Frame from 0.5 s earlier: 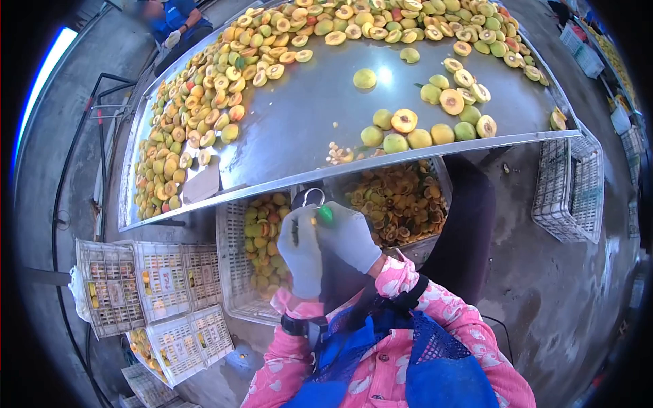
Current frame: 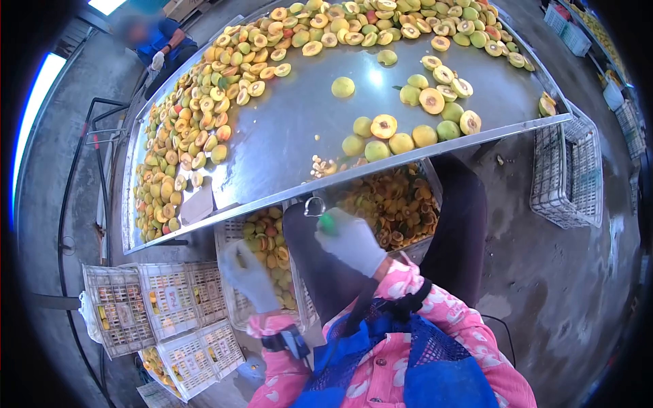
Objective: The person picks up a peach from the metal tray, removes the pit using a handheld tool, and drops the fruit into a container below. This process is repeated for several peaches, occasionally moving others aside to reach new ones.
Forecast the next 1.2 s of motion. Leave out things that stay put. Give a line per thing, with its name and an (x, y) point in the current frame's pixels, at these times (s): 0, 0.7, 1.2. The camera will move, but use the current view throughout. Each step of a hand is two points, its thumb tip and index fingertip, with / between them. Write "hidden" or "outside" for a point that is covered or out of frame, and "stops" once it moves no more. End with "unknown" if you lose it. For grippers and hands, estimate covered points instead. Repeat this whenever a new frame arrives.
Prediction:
green-handled pitting tool: (321, 215) (386, 193) hidden
yellow peach half: (353, 146) (351, 141) (351, 187)
left hand: (247, 241)/(249, 240) (355, 147)/(352, 131) (324, 171)/(357, 168)
right hand: (321, 231)/(327, 218) (383, 203)/(389, 199) (358, 205)/(356, 220)

